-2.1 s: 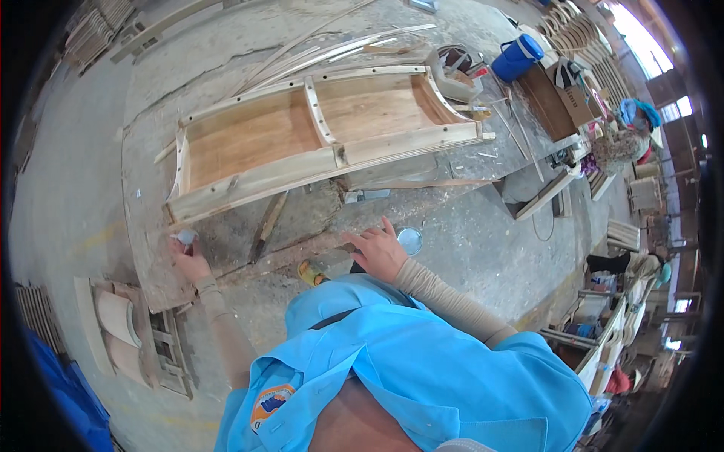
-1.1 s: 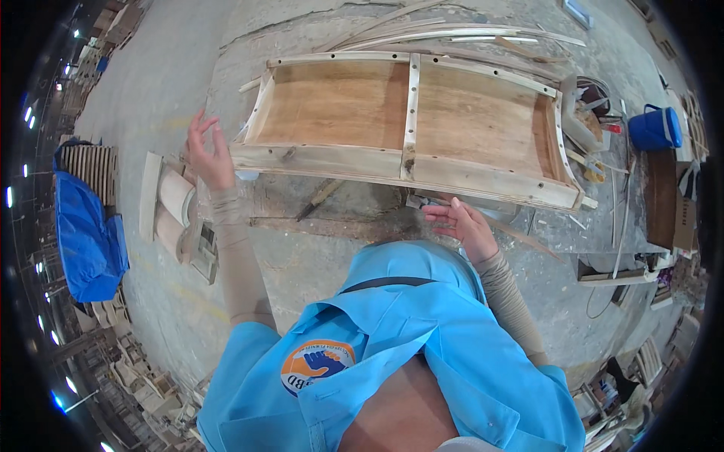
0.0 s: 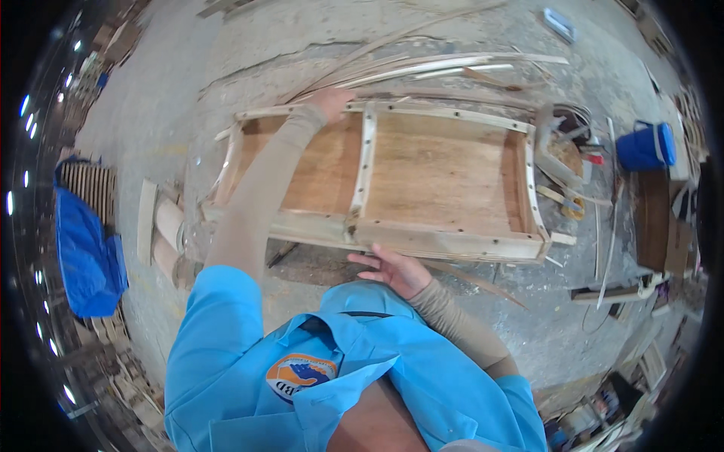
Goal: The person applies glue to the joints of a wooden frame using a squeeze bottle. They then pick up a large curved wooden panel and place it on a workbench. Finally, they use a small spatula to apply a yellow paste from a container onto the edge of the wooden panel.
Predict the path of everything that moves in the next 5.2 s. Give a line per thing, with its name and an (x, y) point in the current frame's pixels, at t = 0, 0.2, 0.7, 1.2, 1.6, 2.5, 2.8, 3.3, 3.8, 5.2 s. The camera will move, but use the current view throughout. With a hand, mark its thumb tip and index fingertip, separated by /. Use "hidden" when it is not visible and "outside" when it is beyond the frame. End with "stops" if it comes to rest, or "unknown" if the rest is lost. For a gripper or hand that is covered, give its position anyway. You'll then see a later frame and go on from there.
curved wooden panel with ribbed frame: (368, 175) (378, 172) (389, 154) (414, 192) (373, 264) (401, 397) (426, 392) (444, 391) (397, 384) outside
left hand: (340, 116)/(352, 99) (340, 116)/(347, 101) (321, 89)/(328, 65) (293, 134)/(320, 98) (295, 264)/(293, 280) (324, 430)/(309, 444) (354, 427)/(352, 439) (384, 393)/(401, 400) (359, 368)/(376, 374) (477, 385)/(481, 377)
right hand: (377, 245)/(363, 243) (366, 245)/(350, 242) (363, 253)/(347, 241) (386, 275)/(376, 249) (374, 305)/(364, 282) (417, 379)/(417, 357) (416, 385)/(419, 366) (408, 423)/(414, 410) (461, 421)/(461, 406) outside

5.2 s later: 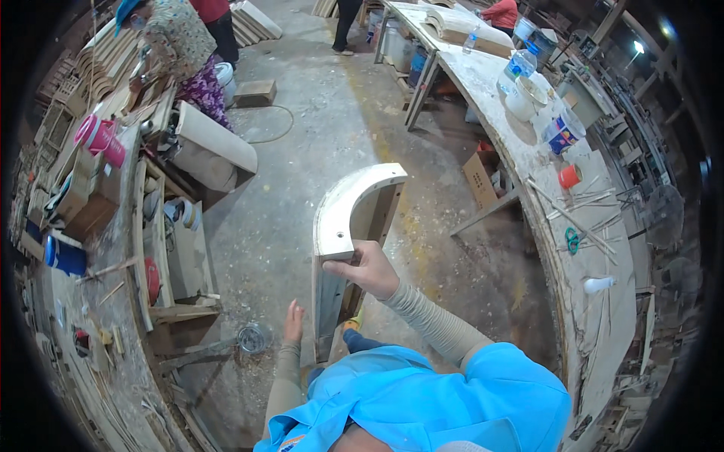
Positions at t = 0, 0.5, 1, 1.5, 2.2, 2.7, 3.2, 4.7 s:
curved wooden panel with ribbed frame: (351, 243) (393, 80) (352, 42) (365, 7) (398, 2) (440, 3) (456, 9) (459, 4)
left hand: (296, 309)/(294, 300) (315, 252)/(313, 254) (328, 177)/(333, 186) (313, 122)/(323, 129) (326, 53)/(334, 59) (366, 13)/(370, 20) outside/(406, 4) (420, 7)/(412, 7)
right hand: (325, 271)/(321, 255) (370, 118)/(365, 102) outside outside outside (474, 4)/(467, 3) (501, 29)/(497, 28) (499, 32)/(501, 35)

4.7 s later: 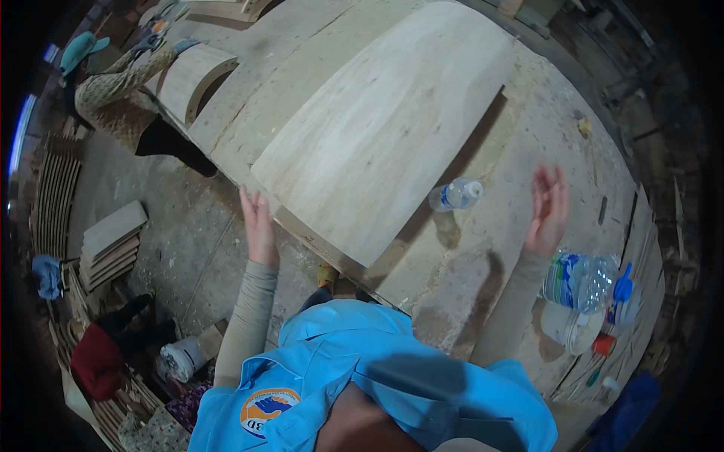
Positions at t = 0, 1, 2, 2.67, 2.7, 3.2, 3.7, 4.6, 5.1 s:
left hand: (262, 197)/(242, 186) (285, 140)/(279, 127) (446, 434)/(452, 438) outside outside (457, 451)/(459, 448) (480, 445)/(483, 441) outside outside
right hand: (552, 184)/(549, 167) (369, 242)/(360, 228) (339, 435)/(337, 433) outside/(336, 450) (336, 451)/(335, 449) outside outside outside outside

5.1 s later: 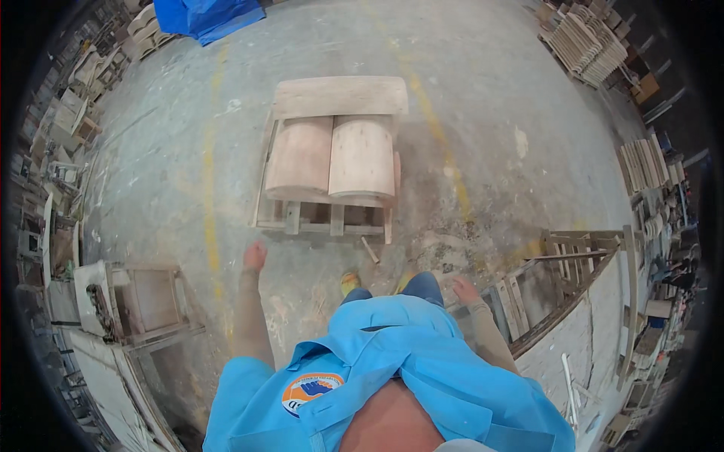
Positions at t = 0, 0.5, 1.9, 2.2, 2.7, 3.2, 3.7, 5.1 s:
large curved plywood panel: (340, 96) (340, 96) (340, 96) (343, 98) (350, 92) (380, 59) (390, 55) (324, 441)
left hand: (268, 250)/(265, 243) (347, 182)/(345, 180) (348, 124)/(339, 138) (344, 126)/(337, 140) (323, 134)/(327, 137) (380, 114)/(375, 104) (381, 118)/(366, 105) (428, 446)/(398, 450)
right hand: (452, 287)/(452, 280) (490, 227)/(488, 222) (418, 95)/(421, 100) (406, 93)/(406, 104) (407, 80)/(405, 87) (455, 41)/(447, 38) (479, 35)/(462, 23) (211, 280)/(193, 288)

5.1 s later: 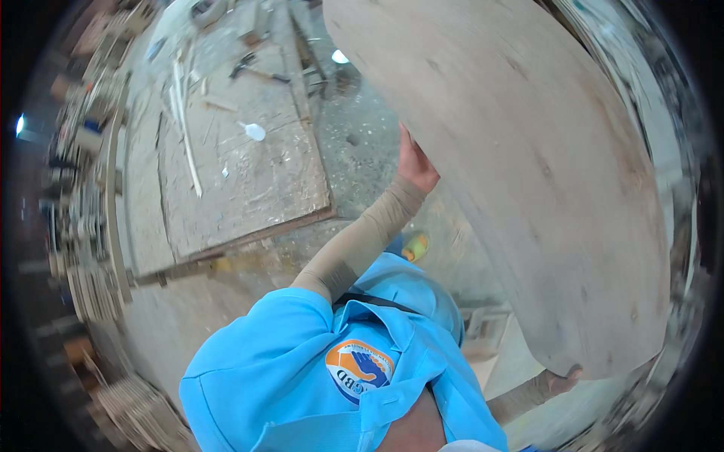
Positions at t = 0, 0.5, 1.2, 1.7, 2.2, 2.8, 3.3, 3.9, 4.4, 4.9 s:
large curved plywood panel: (526, 158) (431, 13) outside (261, 9) (244, 27) (241, 54) (237, 36) (244, 37) (253, 37) (258, 39)
left hand: (402, 121)/(437, 117) (329, 55)/(359, 40) (296, 41)/(300, 32) (284, 47)/(278, 40) (264, 45)/(264, 47) (265, 67)/(268, 90) (216, 145)/(217, 164) (224, 139)/(238, 154) (247, 150)/(258, 163) (246, 150)/(255, 163)
right hand: (580, 372)/(592, 349) (630, 163)/(619, 131) outside outside outside outside outside outside outside outside

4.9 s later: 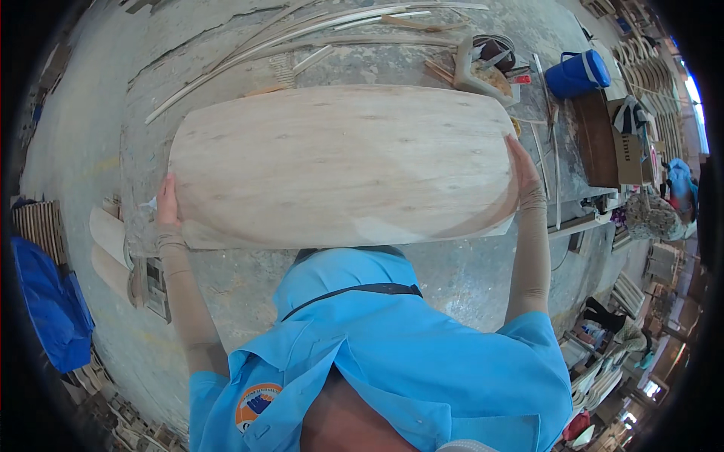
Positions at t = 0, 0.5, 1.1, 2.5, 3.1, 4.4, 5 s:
large curved plywood panel: (343, 167) (331, 171) (329, 162) stops
small container of yellow paste: hidden (511, 128) (511, 128) (511, 128) (502, 126) (339, 202) (291, 215)
small blue-handled spatula: hidden hidden (496, 151) (497, 151) (368, 139) (224, 235) (177, 268)
left hand: (168, 175)/(177, 172) (155, 194)/(165, 190) (154, 195)/(147, 185) (375, 155)/(398, 125) (355, 171)/(363, 162) (225, 253)/(228, 245) (179, 270)/(174, 265)
right hand: (511, 138)/(498, 135) (489, 128)/(476, 128) (504, 152)/(506, 146) (512, 163)/(517, 159) (495, 136)/(517, 128) (324, 234)/(333, 189) (280, 242)/(278, 202)

